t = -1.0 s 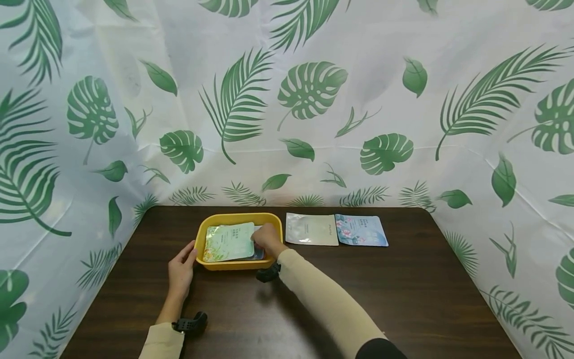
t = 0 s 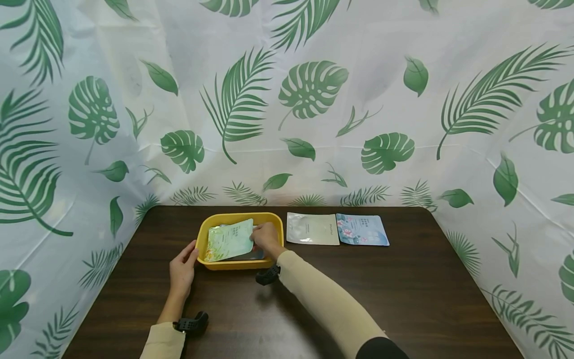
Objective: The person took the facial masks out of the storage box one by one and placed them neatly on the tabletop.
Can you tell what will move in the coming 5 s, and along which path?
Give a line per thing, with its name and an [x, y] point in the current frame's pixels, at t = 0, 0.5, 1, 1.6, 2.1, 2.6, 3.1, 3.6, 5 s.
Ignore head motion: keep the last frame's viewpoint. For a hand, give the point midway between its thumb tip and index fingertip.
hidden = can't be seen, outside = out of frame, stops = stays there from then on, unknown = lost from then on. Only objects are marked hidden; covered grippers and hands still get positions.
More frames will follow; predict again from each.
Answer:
green facial mask packet: [231, 240] [232, 238] [234, 231] [244, 226] [255, 224] [267, 225] [279, 228] [306, 236] [316, 264]
right hand: [260, 234] [260, 230] [263, 224] [274, 219] [286, 218] [298, 220] [311, 224] [338, 234] [347, 261]

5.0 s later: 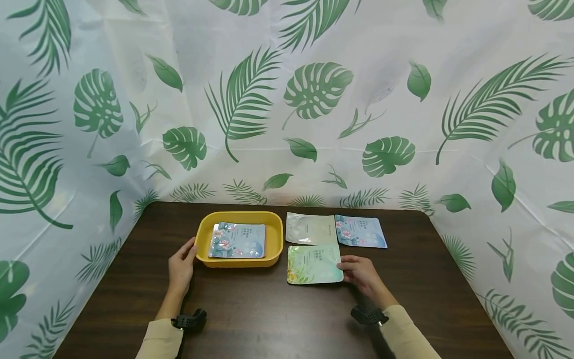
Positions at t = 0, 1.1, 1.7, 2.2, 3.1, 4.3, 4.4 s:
right hand: [346, 262] [351, 267] [350, 258] [344, 249] [317, 225] [276, 221] [275, 221]

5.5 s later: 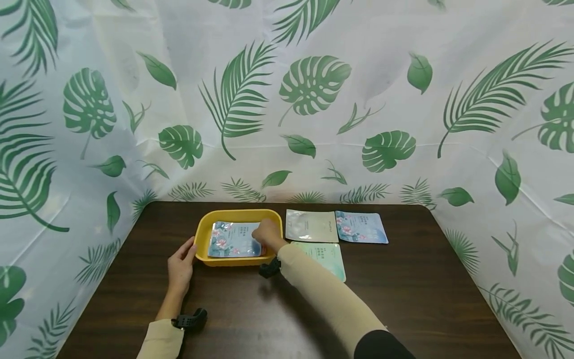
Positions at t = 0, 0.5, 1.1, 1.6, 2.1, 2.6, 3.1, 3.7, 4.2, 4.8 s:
blue floral facial mask packet: [235, 239] [229, 241] [228, 240] [228, 238] [231, 235] [234, 233] [245, 228] [261, 223] [282, 223] [308, 226]
right hand: [268, 235] [262, 238] [257, 237] [258, 234] [260, 230] [264, 226] [276, 223] [292, 219] [315, 219] [341, 224]

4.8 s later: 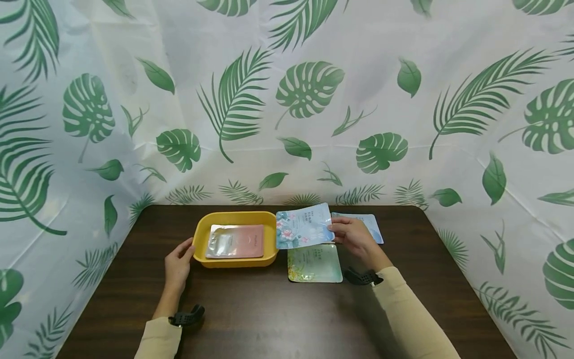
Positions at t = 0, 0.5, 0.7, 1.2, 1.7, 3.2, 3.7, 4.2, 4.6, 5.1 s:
blue floral facial mask packet: [305, 226] [323, 232] [330, 234] [352, 243] [364, 255] [358, 260] stops
right hand: [336, 224] [358, 229] [366, 232] [390, 243] [400, 255] [399, 259] [373, 239] [350, 224] [334, 214] [318, 208]

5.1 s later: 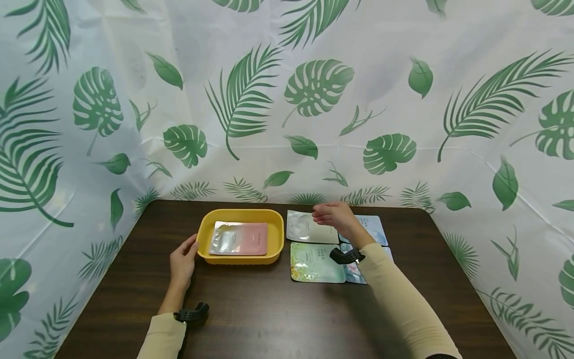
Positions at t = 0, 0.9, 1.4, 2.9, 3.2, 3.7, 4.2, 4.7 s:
right hand: [323, 208] [297, 207] [283, 213] [269, 242] [269, 239] [267, 233] [263, 233] [267, 224]

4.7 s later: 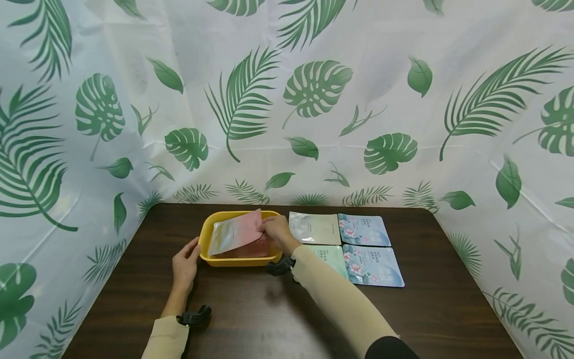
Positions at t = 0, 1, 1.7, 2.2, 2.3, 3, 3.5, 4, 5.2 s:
pink and silver facial mask packet: [236, 232] [254, 227] [278, 233] [299, 246] [304, 248] [324, 280] [323, 301] [324, 309] [323, 310]
right hand: [268, 226] [288, 223] [315, 231] [336, 246] [341, 248] [359, 281] [357, 301] [361, 311] [341, 256]

